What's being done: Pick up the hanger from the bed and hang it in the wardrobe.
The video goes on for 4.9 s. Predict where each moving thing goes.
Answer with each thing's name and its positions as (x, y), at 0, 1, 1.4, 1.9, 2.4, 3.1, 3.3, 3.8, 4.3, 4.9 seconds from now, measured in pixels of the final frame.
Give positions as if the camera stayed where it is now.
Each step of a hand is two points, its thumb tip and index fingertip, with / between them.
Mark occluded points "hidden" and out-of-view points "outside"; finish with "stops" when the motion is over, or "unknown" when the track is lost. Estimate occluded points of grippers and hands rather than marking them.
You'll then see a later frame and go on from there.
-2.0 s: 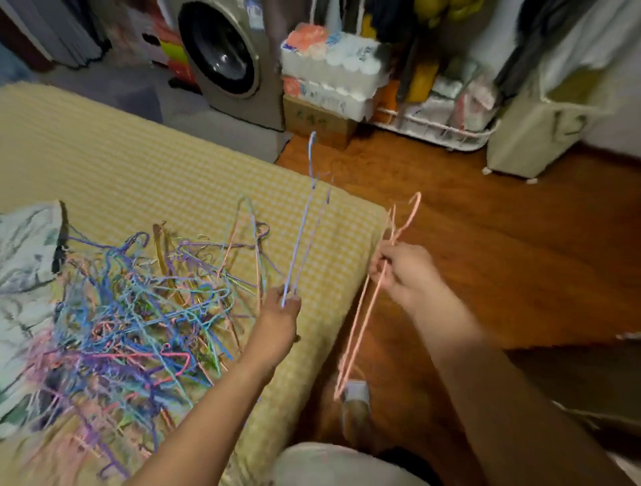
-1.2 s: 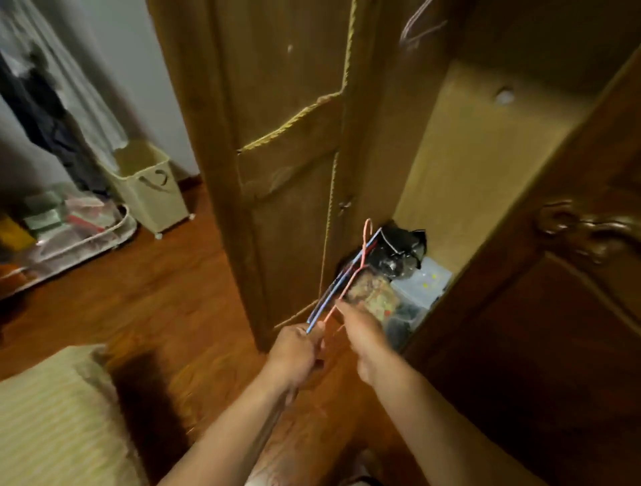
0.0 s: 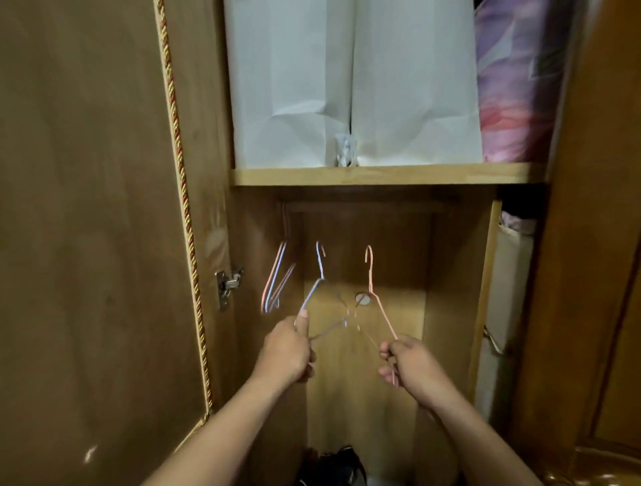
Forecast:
periwinkle blue hanger: (317, 299) (287, 261) (277, 263) (278, 276) stops
salmon pink hanger: (375, 316) (356, 256) (306, 255) (294, 280) stops
left hand: (302, 308)/(309, 339) (285, 283)/(292, 302) (274, 303)/(270, 294) outside unknown
right hand: (395, 347)/(382, 354) (362, 273)/(352, 285) (305, 267)/(303, 281) (254, 436)/(250, 448) unknown

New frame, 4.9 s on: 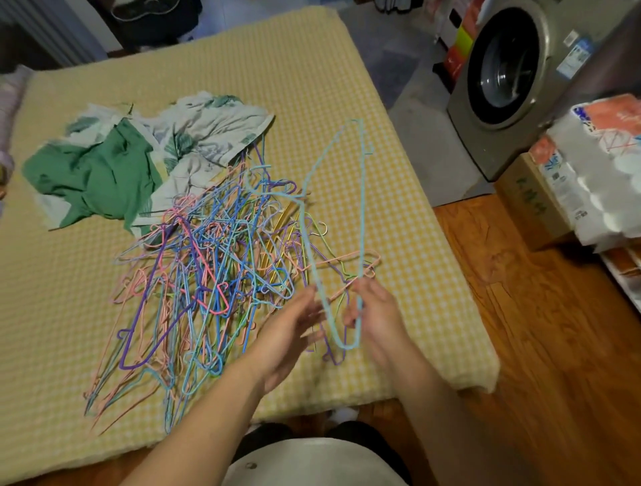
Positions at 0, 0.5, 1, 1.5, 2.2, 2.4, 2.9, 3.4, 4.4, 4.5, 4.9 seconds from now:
turquoise hanger: (334, 225) (167, 287) (175, 305) (207, 288) (311, 468) outside hidden hidden hidden hidden hidden
salmon pink hanger: (335, 281) (335, 281) (307, 292) (391, 299) outside outside hidden hidden hidden hidden hidden
left hand: (319, 291)/(328, 288) (170, 314)/(187, 307) (175, 328)/(193, 318) (212, 304)/(229, 298) outside outside unknown
right hand: (357, 285)/(349, 291) (294, 332)/(295, 338) (325, 332)/(323, 321) (418, 322)/(417, 315) outside outside unknown

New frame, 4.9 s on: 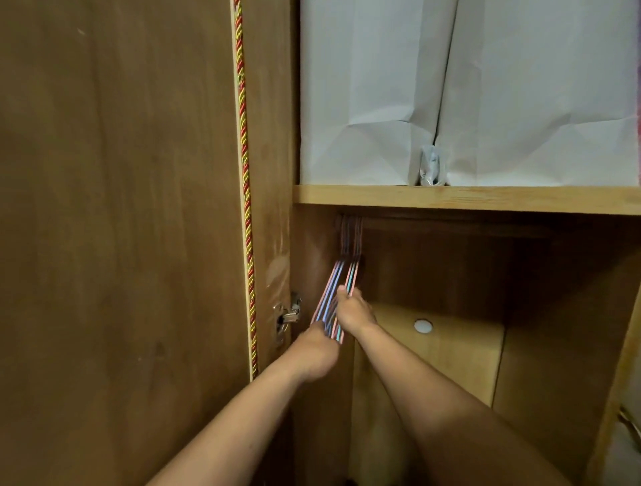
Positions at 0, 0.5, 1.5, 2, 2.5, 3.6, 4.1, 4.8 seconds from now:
salmon pink hanger: (354, 283) (367, 319) hidden hidden hidden hidden hidden hidden
left hand: (338, 341)/(333, 328) outside unknown
right hand: (345, 285)/(348, 293) (335, 459)/(333, 456) unknown

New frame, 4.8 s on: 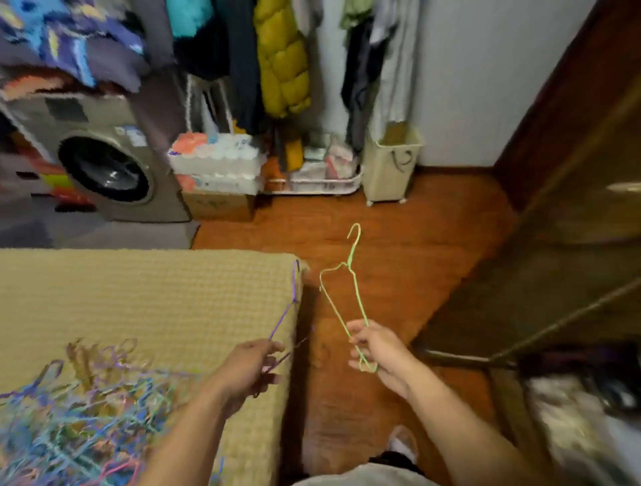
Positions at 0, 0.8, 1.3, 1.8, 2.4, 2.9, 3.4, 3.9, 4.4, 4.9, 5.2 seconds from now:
purple hanger: (285, 326) outside outside outside outside outside outside hidden hidden hidden hidden
lime green hanger: (344, 299) outside hidden hidden outside outside outside hidden hidden hidden hidden
left hand: (276, 349)/(284, 350) outside outside outside outside outside outside (333, 457)/(347, 461) outside outside outside
right hand: (358, 343)/(346, 331) outside outside outside outside outside outside (392, 381)/(382, 387) outside (151, 477)/(150, 465) (195, 441)/(200, 428)

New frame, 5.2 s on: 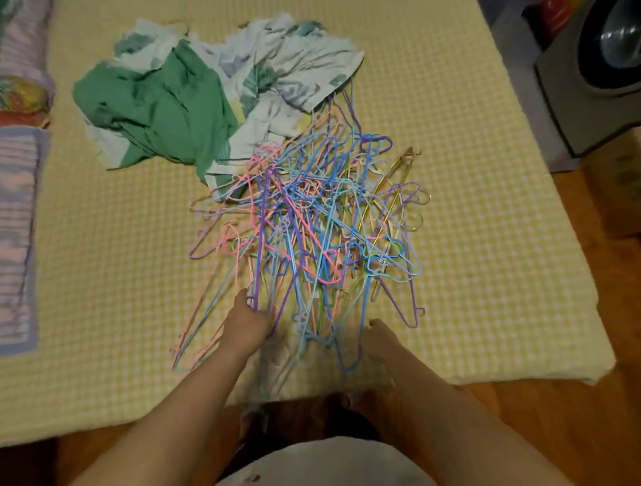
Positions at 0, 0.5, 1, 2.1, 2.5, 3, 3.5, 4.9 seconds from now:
pale blue hanger: hidden hidden (468, 210) outside (26, 354) outside outside outside
salmon pink hanger: (212, 296) (212, 296) (212, 296) (212, 296) (212, 296) (149, 327) (159, 453) hidden
left hand: (271, 311)/(258, 296) (252, 318)/(230, 291) (270, 301)/(255, 279) (50, 417)/(63, 417) (14, 419)/(7, 416) outside outside outside
right hand: (361, 337)/(369, 330) (406, 247)/(406, 257) (498, 216)/(481, 227) (176, 389)/(185, 404) (221, 328)/(237, 320) (164, 340)/(175, 339) outside unknown

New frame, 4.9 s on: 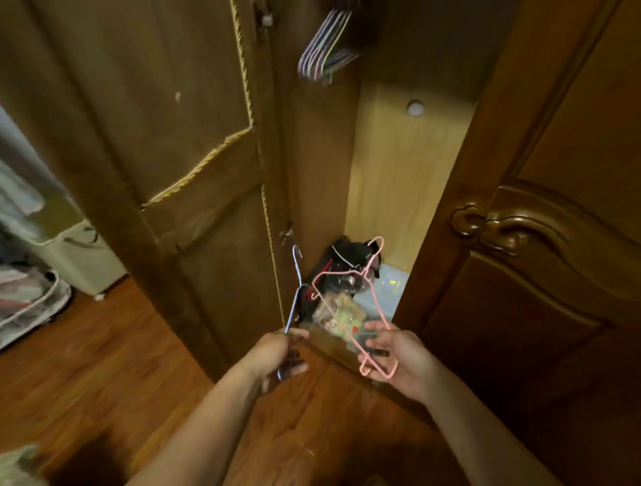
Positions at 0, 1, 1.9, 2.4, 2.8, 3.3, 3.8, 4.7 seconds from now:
pale blue hanger: (295, 306) (360, 33) (348, 39) (348, 35) (348, 35) hidden hidden hidden
salmon pink hanger: (356, 311) (403, 31) (373, 17) (344, 23) (350, 16) hidden hidden hidden
left hand: (300, 338)/(310, 336) (347, 39)/(351, 48) (328, 50)/(324, 49) (315, 47)/(315, 51) (285, 66)/(288, 60) (159, 382)/(171, 371) unknown
right hand: (371, 345)/(363, 329) (398, 66)/(396, 68) (368, 21)/(366, 37) (336, 27)/(348, 35) (311, 38)/(313, 33) (176, 307)/(180, 310) outside outside

